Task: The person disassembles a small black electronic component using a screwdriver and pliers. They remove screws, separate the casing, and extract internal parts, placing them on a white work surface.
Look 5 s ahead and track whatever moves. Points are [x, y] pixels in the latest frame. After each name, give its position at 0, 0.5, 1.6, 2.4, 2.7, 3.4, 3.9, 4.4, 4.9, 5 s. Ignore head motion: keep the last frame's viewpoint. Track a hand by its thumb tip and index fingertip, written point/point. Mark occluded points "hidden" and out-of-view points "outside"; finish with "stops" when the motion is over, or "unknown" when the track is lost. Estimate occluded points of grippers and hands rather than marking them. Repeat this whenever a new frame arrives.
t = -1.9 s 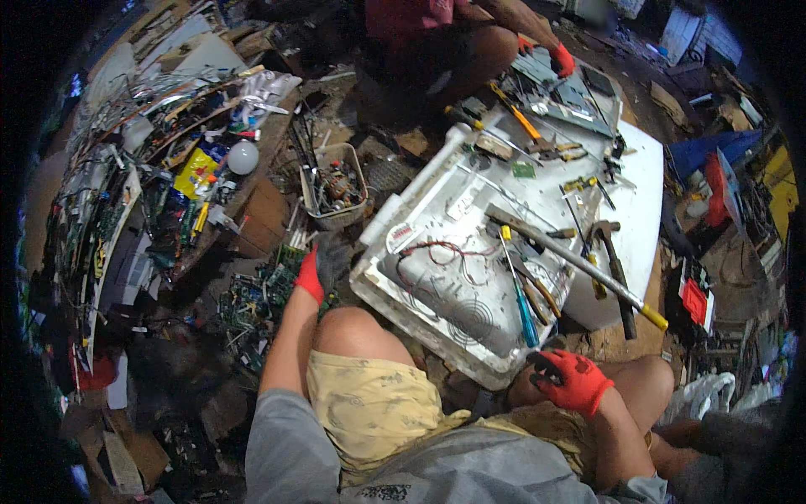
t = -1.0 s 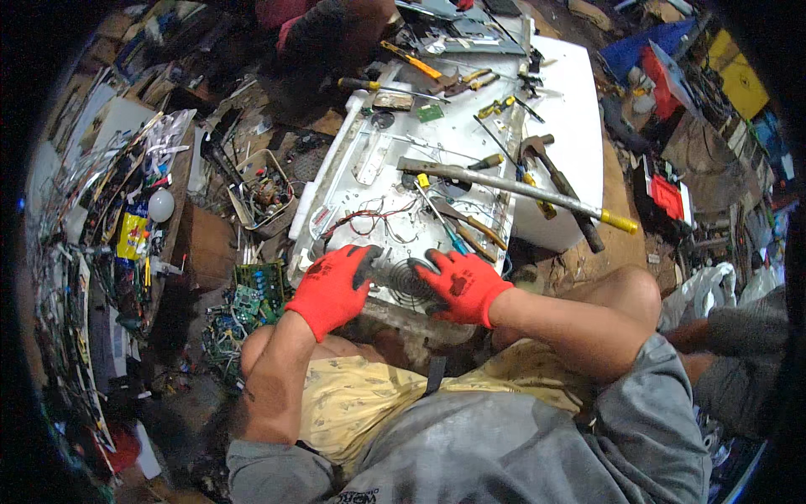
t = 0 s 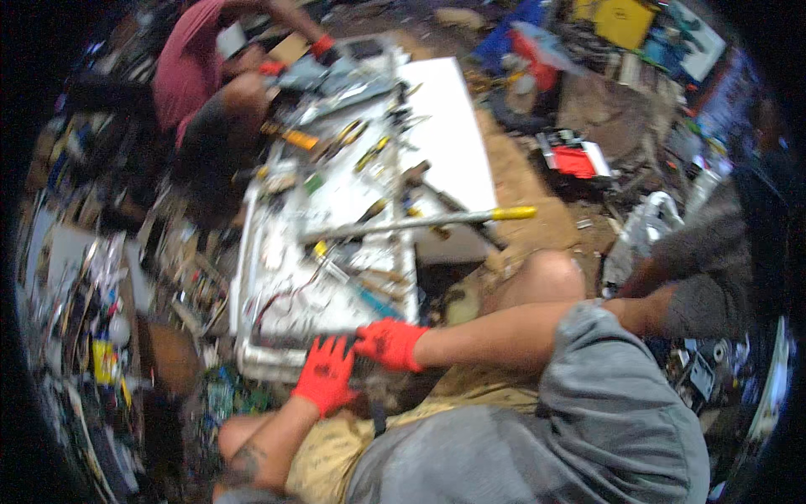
round wire fan grille: [328, 338] [314, 327] [327, 280] [316, 283] [330, 275] [317, 274] [325, 272] [398, 166] hidden hidden
left hand: [359, 391]/[351, 349] [302, 339]/[291, 328] [296, 291]/[298, 282] [289, 294]/[300, 297] [315, 304]/[318, 296] [296, 289]/[308, 287] [318, 300]/[329, 295] [340, 333]/[342, 314] [332, 347]/[334, 325] [336, 341]/[338, 319]
right hand: [369, 355]/[362, 350] [342, 329]/[330, 313] [354, 277]/[347, 259] [346, 298]/[337, 289] [352, 267]/[338, 251] [355, 278]/[341, 262] [356, 275]/[355, 262] [433, 165]/[417, 136] [567, 211]/[564, 214] [589, 181]/[578, 184]

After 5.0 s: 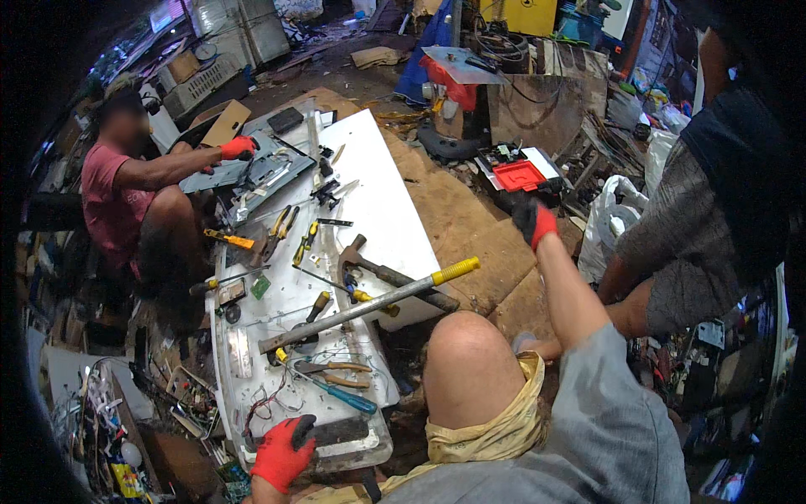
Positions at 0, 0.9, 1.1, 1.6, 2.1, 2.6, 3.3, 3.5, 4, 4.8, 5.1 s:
red and black wire bundle: [266, 403] [266, 403] [266, 403] [266, 403] [242, 404] [207, 438] hidden hidden hidden hidden hidden
left hand: [314, 441]/[310, 420] [265, 435]/[261, 415] [234, 440]/[227, 422] [266, 429]/[229, 405] [238, 407]/[230, 403] [205, 443]/[197, 431] unknown
right hand: [526, 196]/[517, 202] [506, 200]/[492, 204] [364, 262]/[344, 253] [355, 408]/[351, 391] [353, 405]/[348, 387] [352, 406]/[341, 386] [346, 409]/[336, 389] [357, 401]/[352, 381] [341, 402]/[325, 400] [291, 403]/[282, 403] [301, 406]/[296, 404]

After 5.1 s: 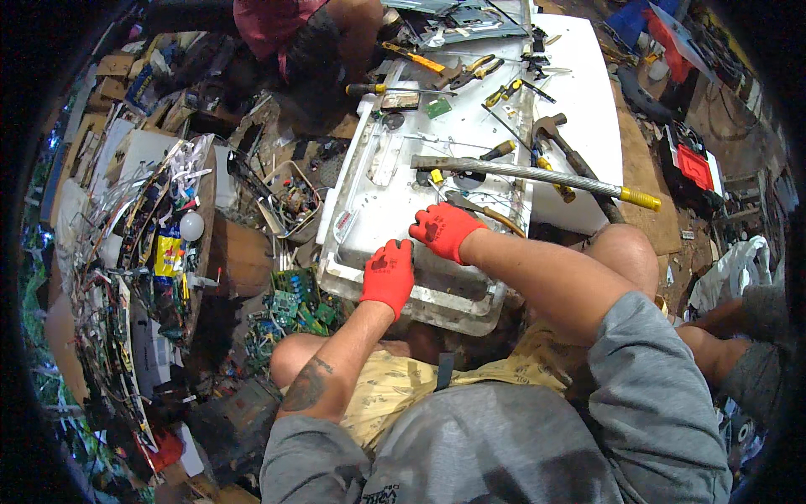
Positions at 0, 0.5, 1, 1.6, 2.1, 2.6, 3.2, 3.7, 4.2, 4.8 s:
small metal screws: [393, 261] [393, 261] [393, 261] [393, 261] [410, 268] [460, 267] hidden hidden hidden hidden
left hand: [409, 267]/[402, 249] [405, 269]/[404, 252] [381, 241]/[380, 231] [390, 270]/[396, 253] [384, 274]/[379, 258] [408, 288]/[401, 268] [406, 275]/[407, 257] [375, 210]/[382, 208] [445, 186]/[438, 165] [454, 174]/[447, 163]
right hand: [430, 238]/[423, 234] [440, 250]/[433, 241] [440, 206]/[435, 212] [416, 269]/[415, 250] [421, 269]/[414, 260] [459, 264]/[449, 267] [446, 223]/[446, 221] [484, 160]/[480, 168] [482, 172]/[485, 179] [489, 183]/[486, 177]

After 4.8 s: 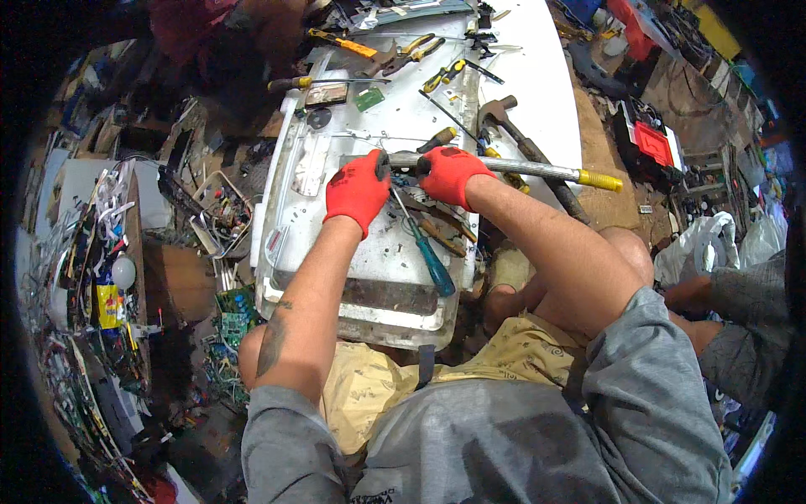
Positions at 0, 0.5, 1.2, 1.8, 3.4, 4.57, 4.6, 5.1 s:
long metal bar with yellow grip: [494, 164] [490, 158] [494, 154] [490, 139] stops
teal-handled screwdriver: [423, 246] [423, 246] [423, 246] [414, 250] [407, 214] stops
left hand: [388, 175]/[379, 163] [387, 182]/[377, 166] [345, 154]/[348, 155] [410, 248]/[416, 225] [385, 223]/[381, 210] [367, 245]/[357, 234] [368, 246]/[358, 235] [375, 249]/[356, 237]
right hand: [428, 181]/[424, 173] [436, 189]/[426, 179] [419, 172]/[417, 160] [407, 175]/[403, 154] [428, 259]/[430, 251] [389, 245]/[389, 241] [387, 242]/[389, 240] [398, 205]/[400, 226]

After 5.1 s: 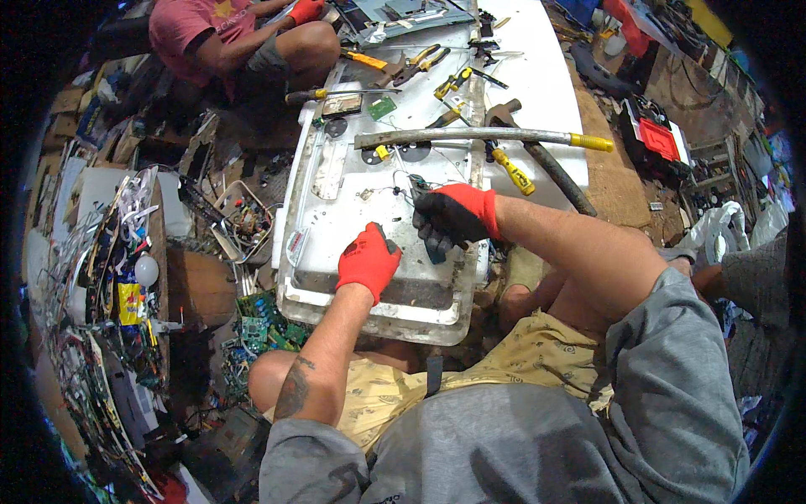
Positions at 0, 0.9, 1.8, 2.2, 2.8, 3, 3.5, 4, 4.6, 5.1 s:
left hand: [393, 249]/[376, 237] [430, 262]/[424, 233] [346, 200]/[346, 189] [341, 209]/[333, 197] [292, 214]/[289, 210] [311, 218]/[307, 212] [312, 220]/[307, 210] [344, 204]/[349, 179] [387, 258]/[384, 245] [398, 269]/[401, 249]
right hand: [415, 205]/[417, 225] [415, 234]/[407, 242] [418, 264]/[418, 275] [427, 262]/[414, 261] [417, 234]/[415, 249] [420, 230]/[417, 245] [440, 165]/[432, 178] [413, 198]/[409, 220] [442, 190]/[442, 212] [425, 326]/[432, 332]

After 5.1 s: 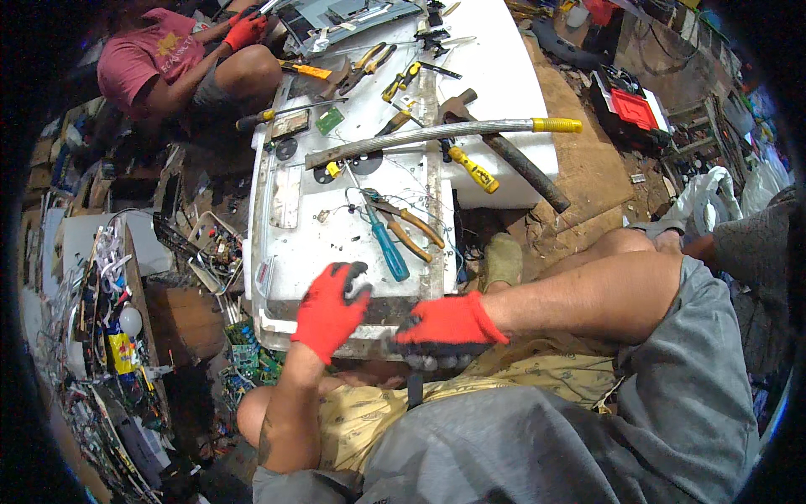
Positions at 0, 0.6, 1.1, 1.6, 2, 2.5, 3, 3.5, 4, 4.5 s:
teal-handled screwdriver: [379, 233] [379, 233] [379, 233] [379, 233] [379, 233] [379, 233] [367, 231] [358, 218] [356, 209] [356, 209]
pliers with worn orange-brown handles: [404, 223] [404, 223] [404, 223] [404, 223] [404, 223] [404, 223] [404, 223] [379, 213] [372, 206] hidden
small metal screws: hidden hidden hidden [382, 238] [402, 223] hidden hidden hidden hidden hidden
left hand: [363, 291]/[363, 269] [380, 285]/[370, 275] [344, 269]/[334, 266] [361, 243]/[353, 225] [380, 218]/[379, 194] [413, 265]/[400, 225] [407, 277]/[388, 239] [396, 267]/[391, 245] [396, 254]/[385, 239] [381, 281]/[381, 250]
right hand: [393, 350]/[404, 351] [423, 159]/[421, 165] [418, 191]/[413, 182] [378, 221]/[382, 234] [368, 226]/[354, 215] [397, 156]/[399, 165] [394, 203]/[384, 189] [389, 159]/[392, 170] [398, 213]/[399, 235] [388, 267]/[374, 262]

